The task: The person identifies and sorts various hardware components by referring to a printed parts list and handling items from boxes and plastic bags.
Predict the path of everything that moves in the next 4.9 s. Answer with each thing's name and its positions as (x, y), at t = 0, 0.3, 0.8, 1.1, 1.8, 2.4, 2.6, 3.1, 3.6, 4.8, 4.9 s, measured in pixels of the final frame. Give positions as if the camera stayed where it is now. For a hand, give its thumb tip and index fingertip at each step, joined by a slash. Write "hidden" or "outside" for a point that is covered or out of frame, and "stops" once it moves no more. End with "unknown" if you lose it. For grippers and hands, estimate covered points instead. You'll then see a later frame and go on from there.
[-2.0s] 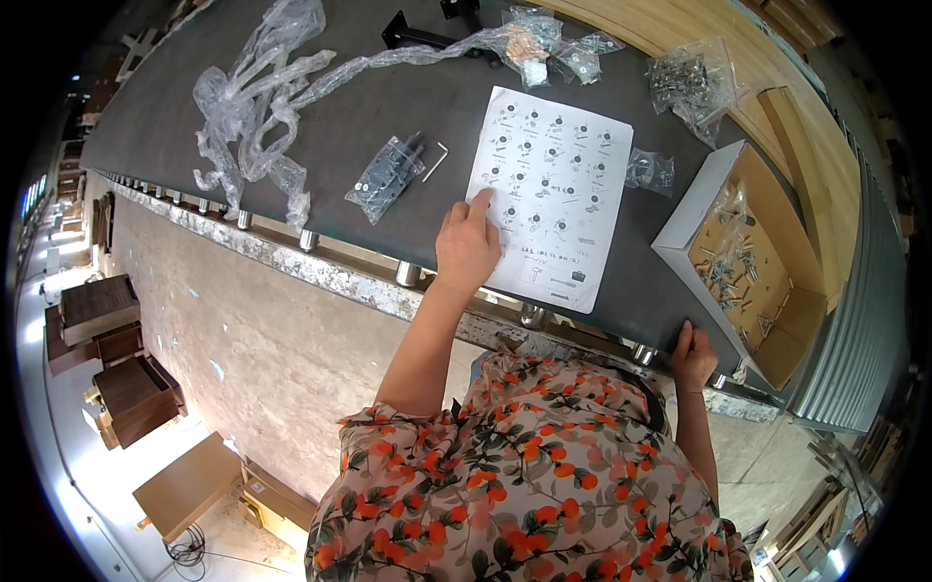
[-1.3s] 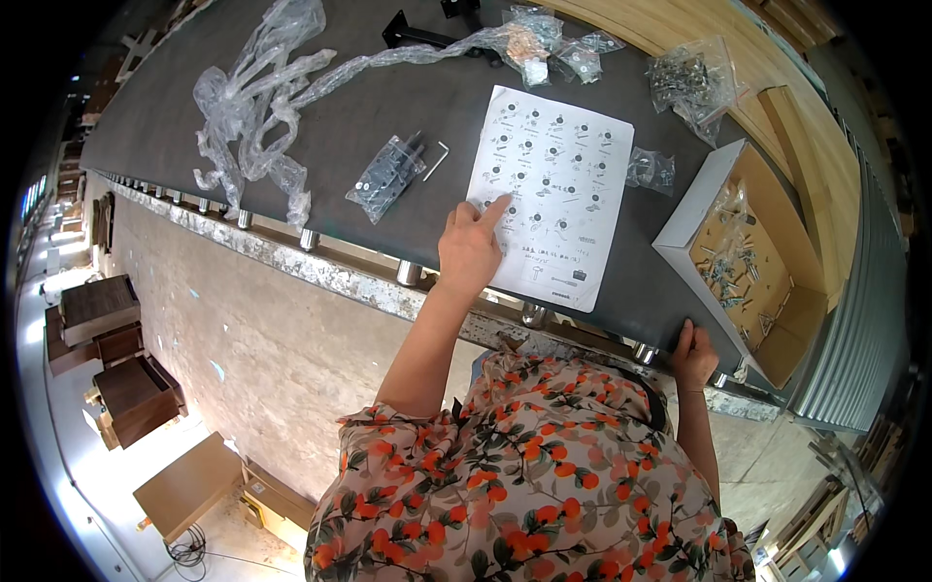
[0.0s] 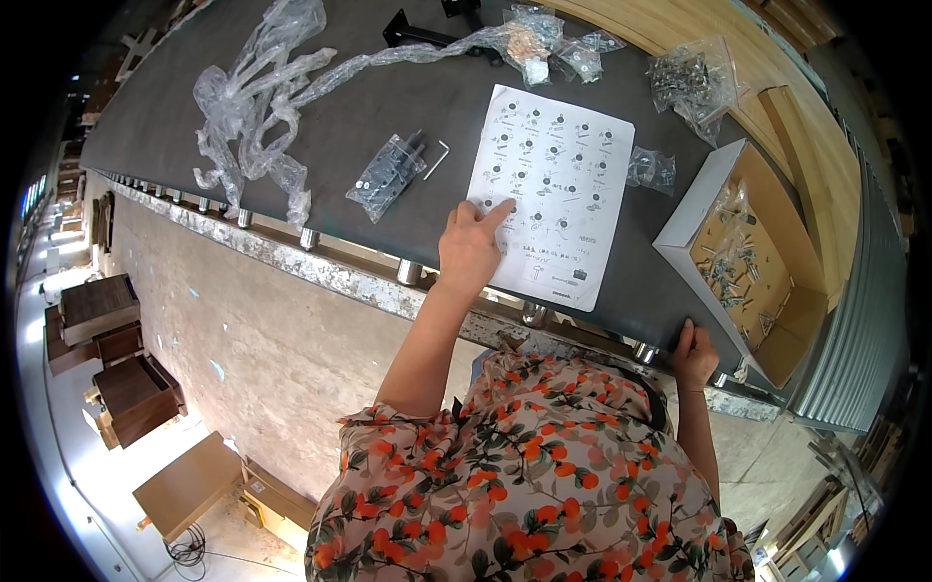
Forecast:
empty clear plastic bag: (732, 217) (732, 217) (732, 217) (732, 217) (732, 217) (732, 217) (731, 202) (774, 239) (792, 256) (780, 239) (780, 239)
left hand: (486, 236)/(510, 206) (487, 235)/(513, 207) (488, 236)/(514, 207) (490, 236)/(515, 205) (484, 230)/(507, 203) (466, 224)/(494, 200) (464, 226)/(491, 202) (463, 226)/(483, 204) (457, 233)/(478, 206) (500, 235)/(514, 207) (501, 235)/(515, 207)
right hand: (689, 322)/(690, 340) (689, 323)/(690, 340) (688, 322)/(690, 340) (689, 321)/(690, 340) (682, 320)/(685, 334) (751, 279)/(749, 264) (724, 249)/(720, 237) (769, 292)/(767, 288) (761, 318)/(761, 306) (740, 295)/(740, 287) (738, 296)/(738, 288)

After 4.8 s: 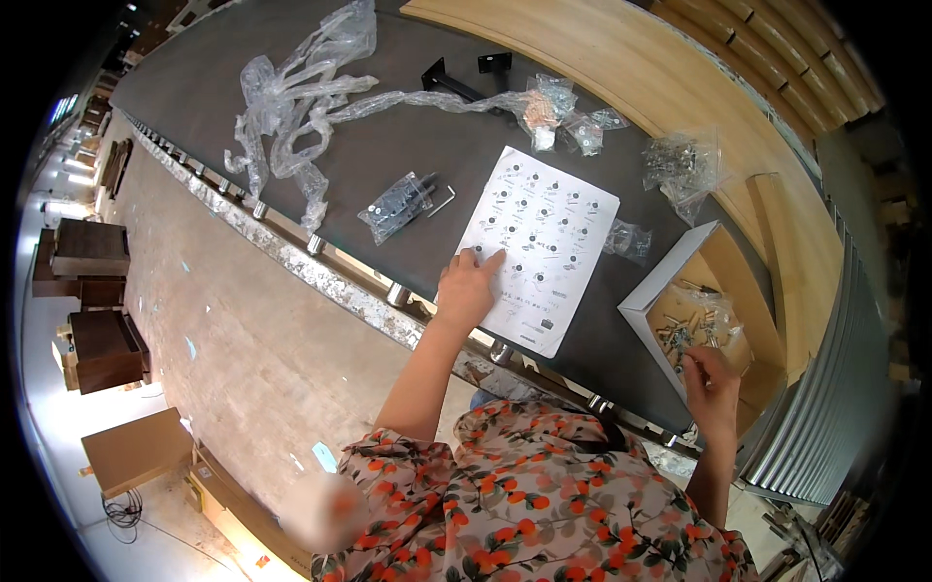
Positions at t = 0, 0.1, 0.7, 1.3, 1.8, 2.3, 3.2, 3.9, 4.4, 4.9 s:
small bag of silver hardware: (585, 134) (585, 134) (585, 134) (603, 150) (579, 141) (608, 154) stops
small bag of white parts: (543, 138) (543, 138) (543, 138) (543, 138) (543, 138) (547, 137) (572, 150) stops
left hand: (484, 279)/(500, 256) (484, 280)/(501, 257) (485, 285)/(500, 259) (484, 287)/(500, 259) (483, 285)/(501, 260) (484, 287)/(503, 259) (425, 236)/(415, 213) (408, 238)/(353, 191) outside/(258, 558) unknown
right hand: (690, 360)/(691, 353) (687, 361)/(688, 353) (602, 147)/(615, 144) (604, 163)/(608, 161) (565, 150)/(574, 135) (549, 146)/(563, 135) (616, 198)/(615, 174) (654, 287)/(655, 269) (636, 287)/(640, 269) (681, 353)/(689, 336)

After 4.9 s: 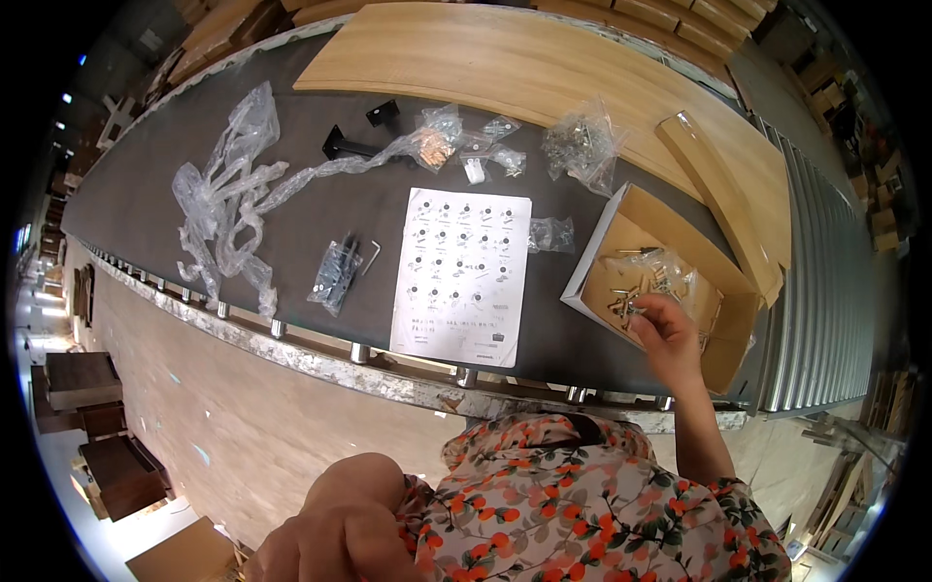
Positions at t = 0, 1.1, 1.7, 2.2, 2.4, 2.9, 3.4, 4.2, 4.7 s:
empty clear plastic bag: (658, 272) (658, 272) (658, 272) (658, 272) (658, 272) (658, 272) (658, 272) (705, 320) (695, 347)
left hand: outside (442, 336)/(443, 321) (458, 316)/(454, 294) (462, 316)/(453, 293) (461, 314)/(446, 288) (461, 311)/(445, 288) (432, 318)/(420, 304) (358, 356)/(366, 382) (355, 353)/(360, 387)
right hand: (634, 320)/(636, 302) (674, 312)/(673, 299) (572, 365)/(571, 346) (572, 359)/(578, 347) (573, 360)/(578, 347) (625, 370)/(625, 363) (669, 280)/(677, 241) (709, 282)/(704, 273) (694, 305)/(690, 297)

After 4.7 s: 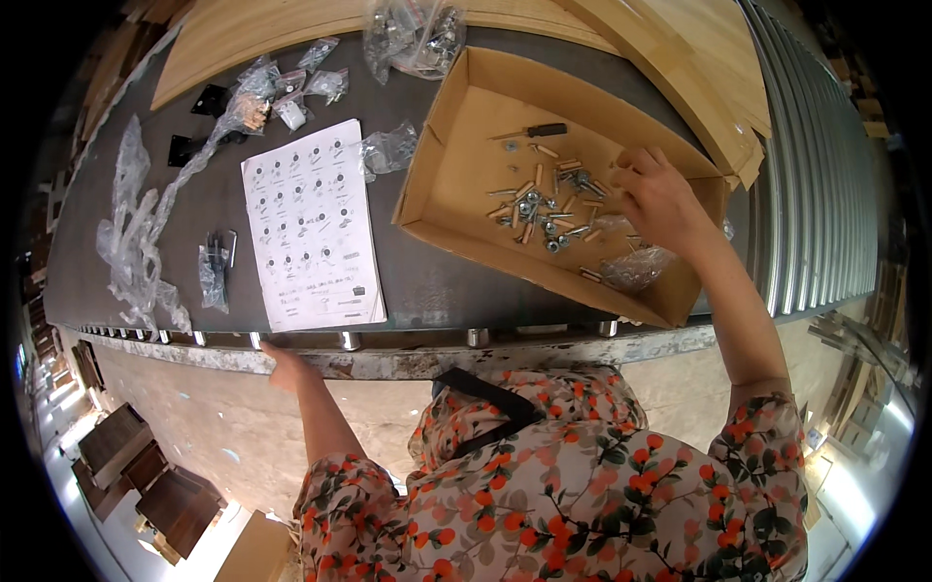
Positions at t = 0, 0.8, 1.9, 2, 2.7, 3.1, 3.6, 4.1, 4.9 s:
handful of small screws: hidden hidden (543, 314) (544, 314) (574, 319) (556, 327) (551, 333) (543, 333) (531, 328)
left hand: (262, 337)/(288, 363) (262, 353)/(282, 365) (490, 290)/(551, 279) (491, 290)/(552, 278) (532, 283)/(594, 286) (514, 296)/(575, 296) (509, 303)/(570, 302) (500, 305)/(559, 301) (485, 301)/(548, 295)
right hand: (627, 194)/(620, 184) (587, 177)/(591, 173) (614, 166)/(621, 166) (610, 165)/(618, 166) (575, 199)/(565, 193) (544, 175)/(528, 170) (552, 152)/(538, 146) (564, 229)/(560, 220) (521, 194)/(520, 185)

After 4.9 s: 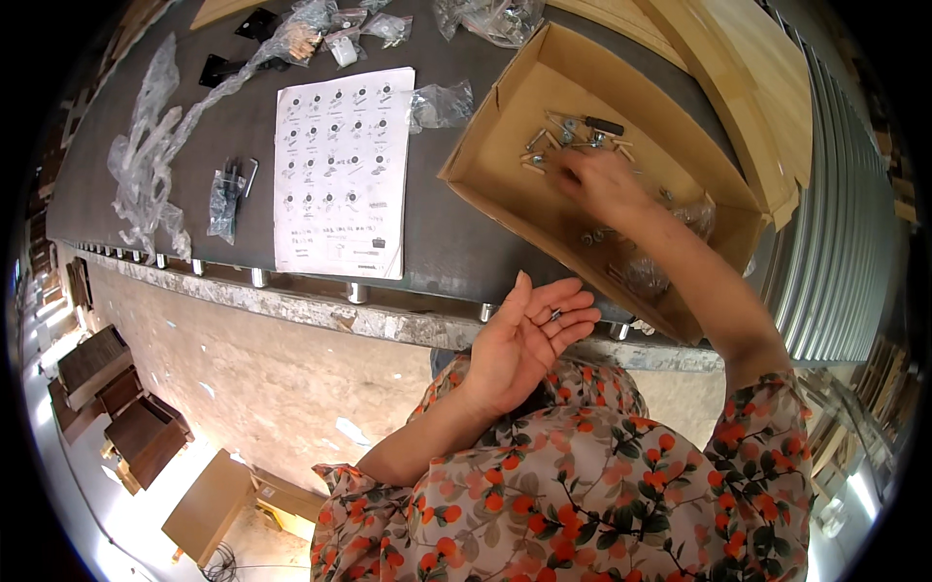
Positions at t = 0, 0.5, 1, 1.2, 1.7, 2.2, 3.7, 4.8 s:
handful of small screws: (555, 314) (562, 294) (564, 282) (544, 285) (537, 274) (536, 281) (519, 278) (519, 322)
left hand: (514, 278)/(577, 285) (518, 255)/(585, 261) (528, 249)/(587, 248) (504, 254)/(564, 250) (480, 243)/(555, 236) (479, 250)/(553, 243) (452, 248)/(527, 222) (497, 289)/(535, 290)
right hand: (563, 179)/(564, 170) (588, 176)/(594, 167) (580, 148)/(577, 138) (583, 132)/(573, 121) (571, 128)/(567, 117) (559, 154)/(557, 149) (571, 201)/(572, 202) (637, 184)/(627, 172)

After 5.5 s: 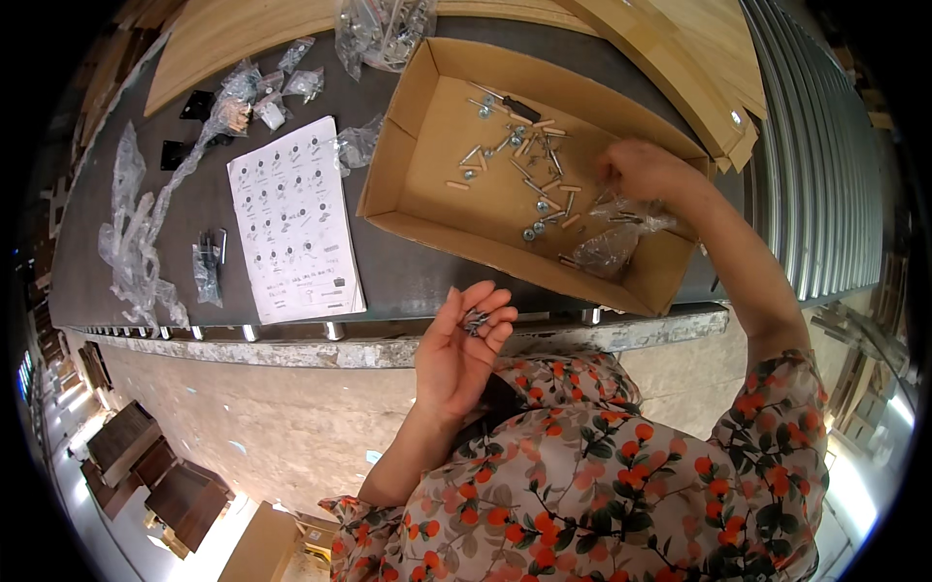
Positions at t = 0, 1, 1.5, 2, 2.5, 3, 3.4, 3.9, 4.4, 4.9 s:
handful of small screws: (475, 322) (478, 319) (476, 320) (477, 320) (481, 321) (487, 316) (492, 291) (481, 292) (453, 313) (379, 329)
left hand: (446, 292)/(487, 286) (447, 291)/(490, 285) (446, 291)/(491, 285) (449, 292)/(492, 286) (452, 291)/(497, 285) (436, 288)/(502, 270) (420, 265)/(505, 232) (399, 277)/(483, 235) (362, 302)/(446, 249) (292, 300)/(378, 250)
right hand: (618, 178)/(606, 173) (567, 148)/(552, 142) (594, 154)/(585, 148) (554, 151)/(560, 144) (616, 181)/(610, 168) (581, 193)/(580, 178) (518, 291)/(508, 276) (517, 288)/(494, 268) (486, 313)/(460, 290) (416, 404)/(388, 325)

